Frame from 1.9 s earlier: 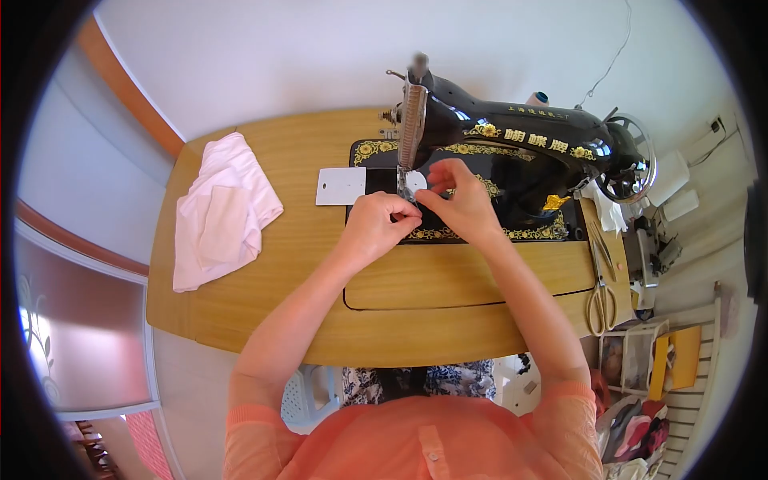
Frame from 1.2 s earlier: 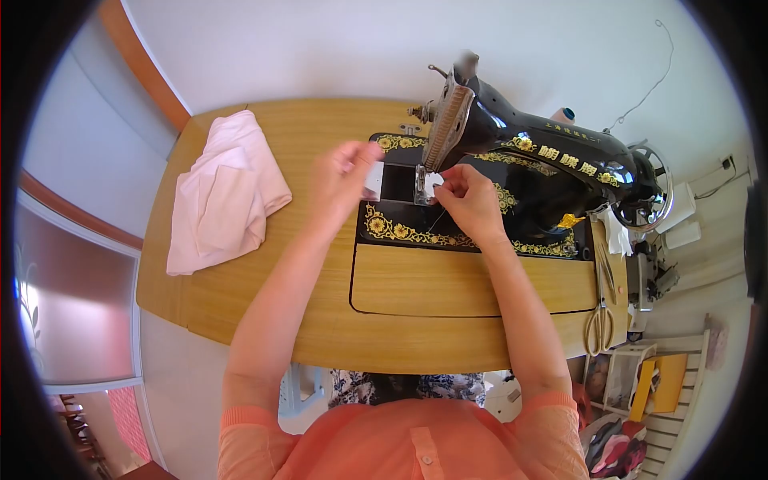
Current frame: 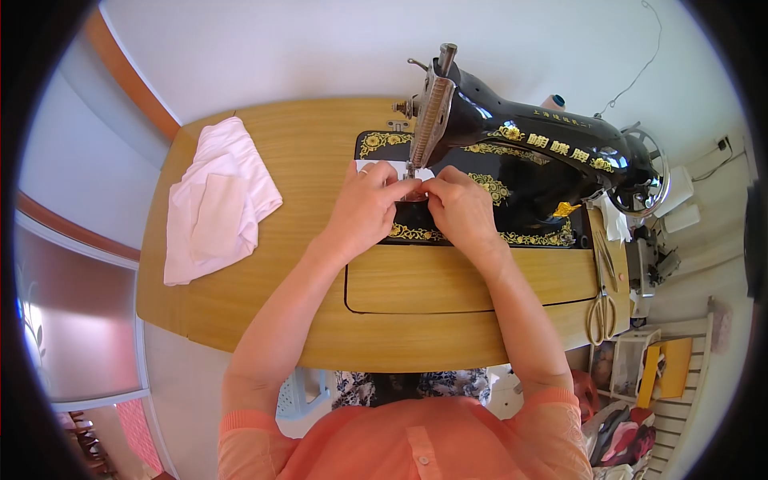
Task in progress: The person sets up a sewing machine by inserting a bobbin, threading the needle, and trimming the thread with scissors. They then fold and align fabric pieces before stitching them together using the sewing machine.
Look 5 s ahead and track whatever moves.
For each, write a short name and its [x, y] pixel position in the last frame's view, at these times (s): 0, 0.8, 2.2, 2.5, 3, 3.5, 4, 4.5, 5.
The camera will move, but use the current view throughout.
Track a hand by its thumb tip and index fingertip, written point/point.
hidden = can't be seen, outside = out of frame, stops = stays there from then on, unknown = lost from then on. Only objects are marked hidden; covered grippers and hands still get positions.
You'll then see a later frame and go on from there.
left hand: [386, 198]/[413, 183] [411, 212]/[417, 187] unknown
right hand: [433, 194]/[425, 193] [443, 197]/[437, 195] [656, 200]/[656, 192] [661, 187]/[657, 188] [659, 194]/[659, 188] [634, 89]/[622, 93] [624, 73]/[614, 76] [629, 77]/[623, 80] [634, 78]/[625, 77]

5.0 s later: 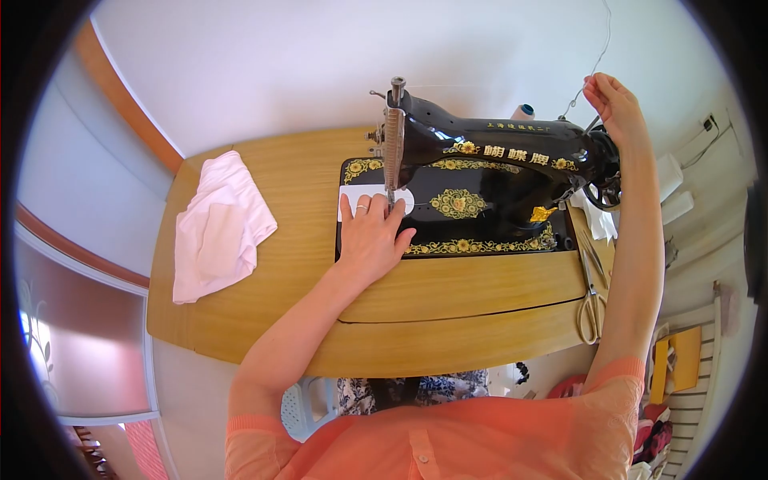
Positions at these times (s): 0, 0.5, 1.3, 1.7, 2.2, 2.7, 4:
right hand: [596, 73]/[588, 74] [471, 208]/[464, 201] [416, 197]/[421, 175] [412, 204]/[416, 190] [416, 198]/[423, 198] [427, 199]/[426, 192] unknown

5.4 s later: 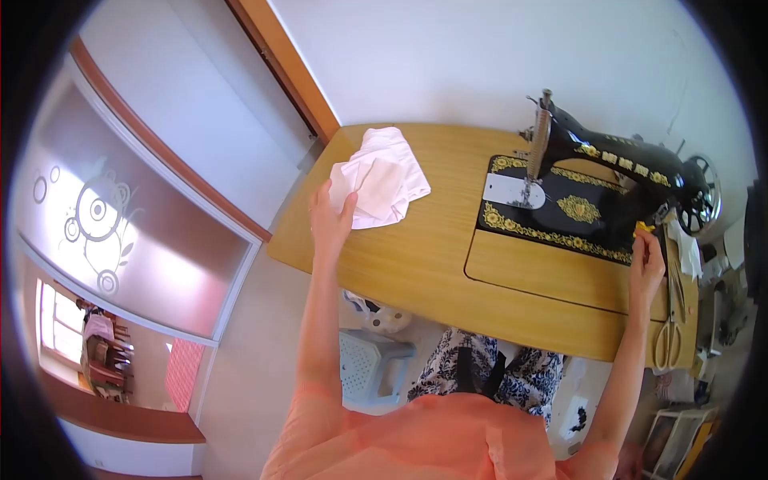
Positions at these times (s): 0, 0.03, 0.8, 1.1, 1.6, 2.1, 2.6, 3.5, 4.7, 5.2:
large pink cloth: [384, 175] [384, 175] [384, 175] [384, 175] [385, 199] [373, 188] stops
pale pink fabric square: hidden hidden hidden hidden [444, 239] [512, 273] [540, 273] [516, 270] stops
small folded pink fabric piece: [379, 187] [379, 187] [381, 214] [384, 214] [454, 233] [513, 257] [562, 279] [559, 269] [581, 263] [581, 263]
left hand: [354, 197]/[335, 182] [357, 195]/[339, 182] [370, 229]/[357, 213] [367, 225]/[358, 216] [423, 246]/[420, 236] [394, 229]/[402, 213] [526, 309]/[543, 285] [507, 234]/[509, 229] [520, 240]/[512, 227] [518, 242]/[518, 232]
right hand: [640, 237]/[639, 232] [638, 238]/[637, 232] [554, 244]/[550, 239] [490, 242]/[486, 239] [465, 219]/[449, 234] [529, 253]/[525, 239] [567, 250]/[546, 245] [557, 273]/[549, 260] [540, 259]/[545, 240] [524, 252]/[527, 245]

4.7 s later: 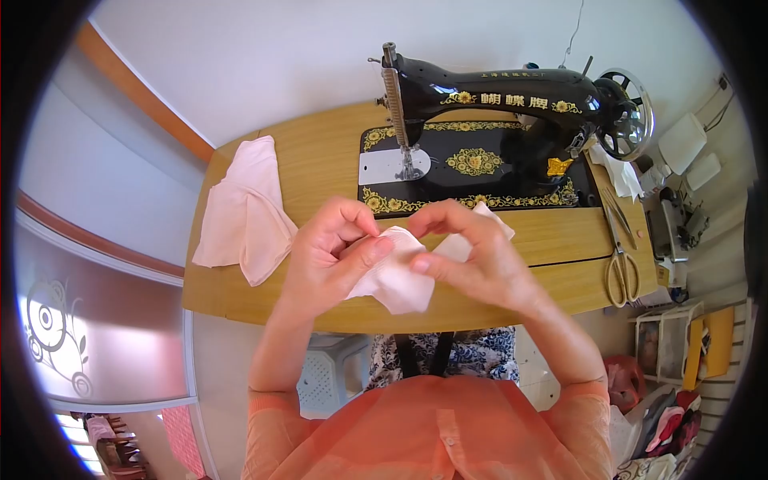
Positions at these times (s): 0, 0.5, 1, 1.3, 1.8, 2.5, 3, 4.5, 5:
pale pink fabric square: [394, 271] [397, 272] [378, 247] [380, 246] [384, 220] [380, 211] [380, 216] stops
left hand: [384, 242]/[369, 229] [382, 244]/[380, 232] [357, 211]/[359, 200] [360, 201]/[361, 194] [387, 183]/[391, 168] [396, 250]/[397, 238] [404, 256]/[404, 251] [361, 214]/[363, 217] [359, 212]/[362, 214]
right hand: [416, 256]/[420, 228] [395, 252]/[400, 239] [409, 251]/[409, 244] [415, 238]/[417, 240] [416, 246]/[425, 241] [428, 243]/[423, 239] [424, 247]/[418, 240] [440, 232]/[418, 236] [442, 234]/[420, 238]

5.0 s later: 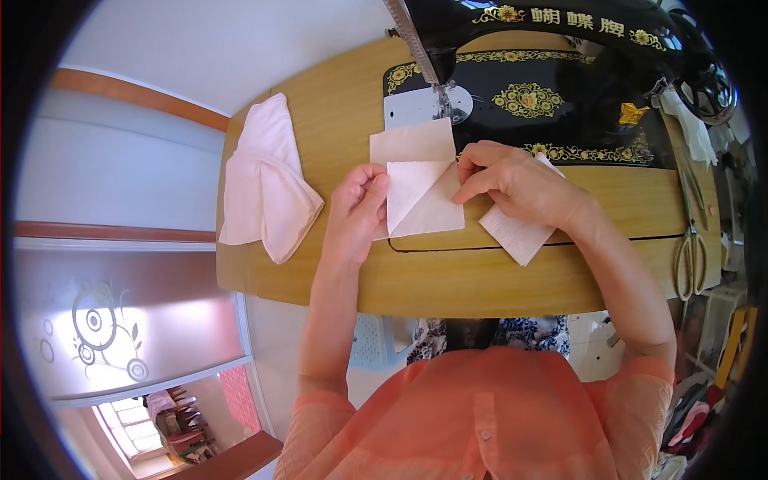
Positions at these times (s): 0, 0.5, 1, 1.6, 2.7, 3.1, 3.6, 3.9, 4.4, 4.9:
pale pink fabric square: [418, 179] [417, 179] [418, 180] [419, 189] [424, 189] [421, 192] [421, 192] [421, 192] [427, 192] [430, 190]
left hand: [385, 172]/[391, 173] [390, 177]/[394, 180] [386, 174]/[393, 177] [402, 179]/[406, 180] [389, 184]/[395, 180] [364, 178]/[369, 165] [374, 182]/[379, 175] [386, 186]/[391, 179] [419, 183]/[426, 172] [418, 181]/[419, 170]
right hand: [491, 195]/[464, 202] [490, 194]/[464, 203] [491, 195]/[463, 201] [442, 173]/[438, 165] [456, 151]/[456, 152] [487, 127]/[483, 126] [487, 131]/[484, 130] [488, 133]/[484, 129] [478, 171]/[455, 160] [511, 146]/[500, 149]

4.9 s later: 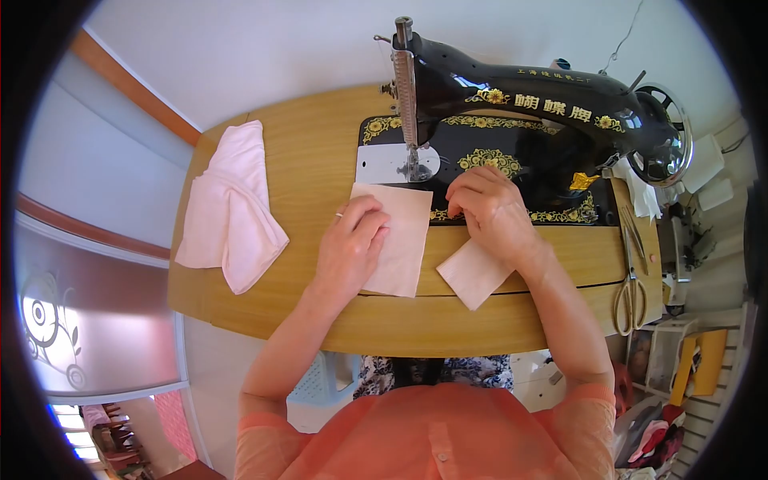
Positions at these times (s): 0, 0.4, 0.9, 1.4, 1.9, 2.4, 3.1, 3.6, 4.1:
pale pink fabric square: [394, 240] [382, 234] [375, 210] [374, 207] [376, 208] [375, 208] [376, 208] [376, 209] hidden
left hand: [384, 231]/[387, 221] [418, 232]/[422, 201] [415, 202]/[413, 174] stops
right hand: [471, 207]/[462, 209] [447, 187]/[435, 164] [444, 182]/[443, 157] [462, 87]/[448, 88] [438, 64]/[422, 66] [433, 73]/[423, 75] [448, 77]/[440, 76] [439, 72]/[427, 71] [447, 73]/[436, 71]

